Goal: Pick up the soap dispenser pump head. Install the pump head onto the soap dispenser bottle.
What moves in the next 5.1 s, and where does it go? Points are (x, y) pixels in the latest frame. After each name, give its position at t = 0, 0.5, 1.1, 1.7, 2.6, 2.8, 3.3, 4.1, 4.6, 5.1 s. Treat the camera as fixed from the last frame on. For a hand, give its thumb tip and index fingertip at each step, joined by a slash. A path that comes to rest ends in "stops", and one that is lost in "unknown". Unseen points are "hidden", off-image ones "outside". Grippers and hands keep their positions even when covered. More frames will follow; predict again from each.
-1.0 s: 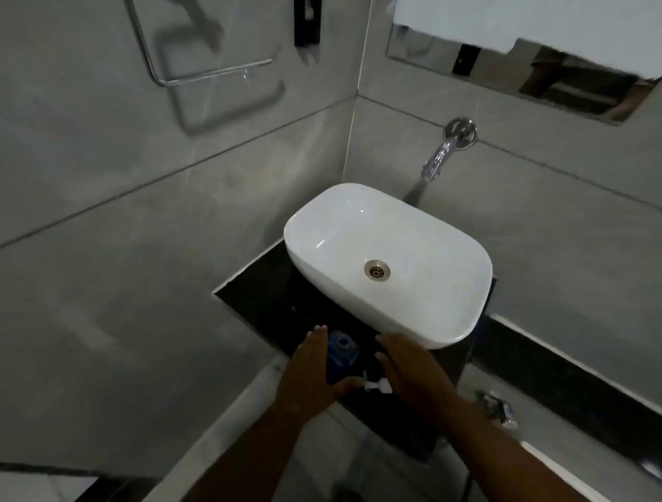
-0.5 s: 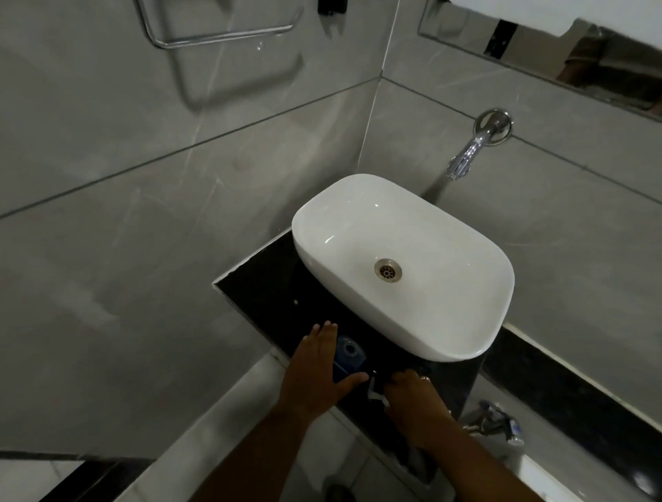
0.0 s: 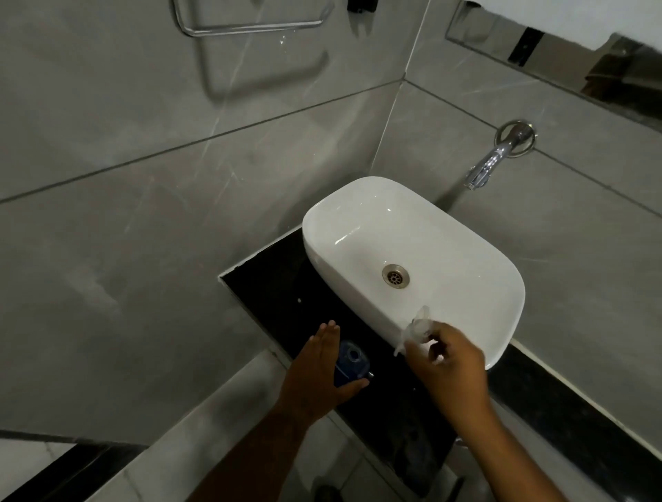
white soap pump head: (417, 330) (387, 322) (359, 344) (355, 354) (350, 342) (353, 350) (355, 351) (355, 350) (354, 348) (356, 344)
right hand: (406, 346)/(410, 331) (378, 336)/(383, 319) (353, 357)/(355, 347) (350, 354)/(345, 350) (341, 348)/(357, 345) (345, 364)/(347, 341) (352, 356)/(345, 341) (346, 364)/(351, 343) (346, 351)/(356, 346) (344, 349)/(361, 348)

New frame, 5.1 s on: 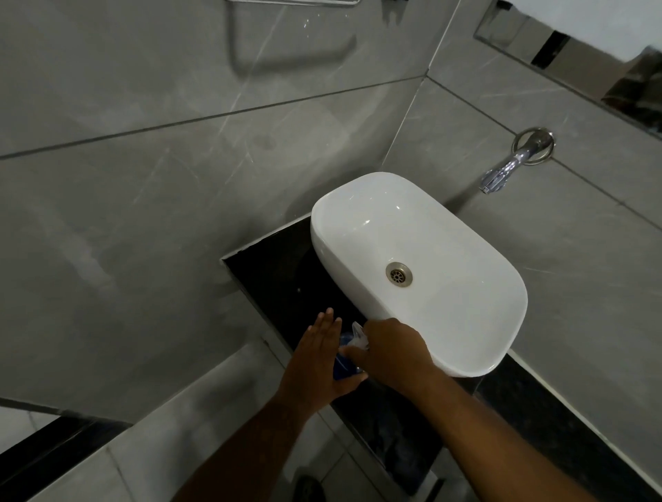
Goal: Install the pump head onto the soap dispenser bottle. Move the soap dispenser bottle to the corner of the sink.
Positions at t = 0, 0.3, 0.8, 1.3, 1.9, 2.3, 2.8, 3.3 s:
left hand: (366, 376)/(338, 316) (365, 376)/(338, 319) (366, 373)/(339, 321) (367, 373)/(340, 318) (367, 374)/(341, 320) (367, 373)/(341, 320) (366, 374)/(338, 318) (349, 377)/(328, 326)
right hand: (345, 342)/(362, 342) (355, 350)/(361, 355) (351, 363)/(357, 350) (348, 354)/(358, 349) (366, 348)/(350, 332) (360, 349)/(353, 335) (358, 350)/(357, 344) (353, 365)/(354, 353)

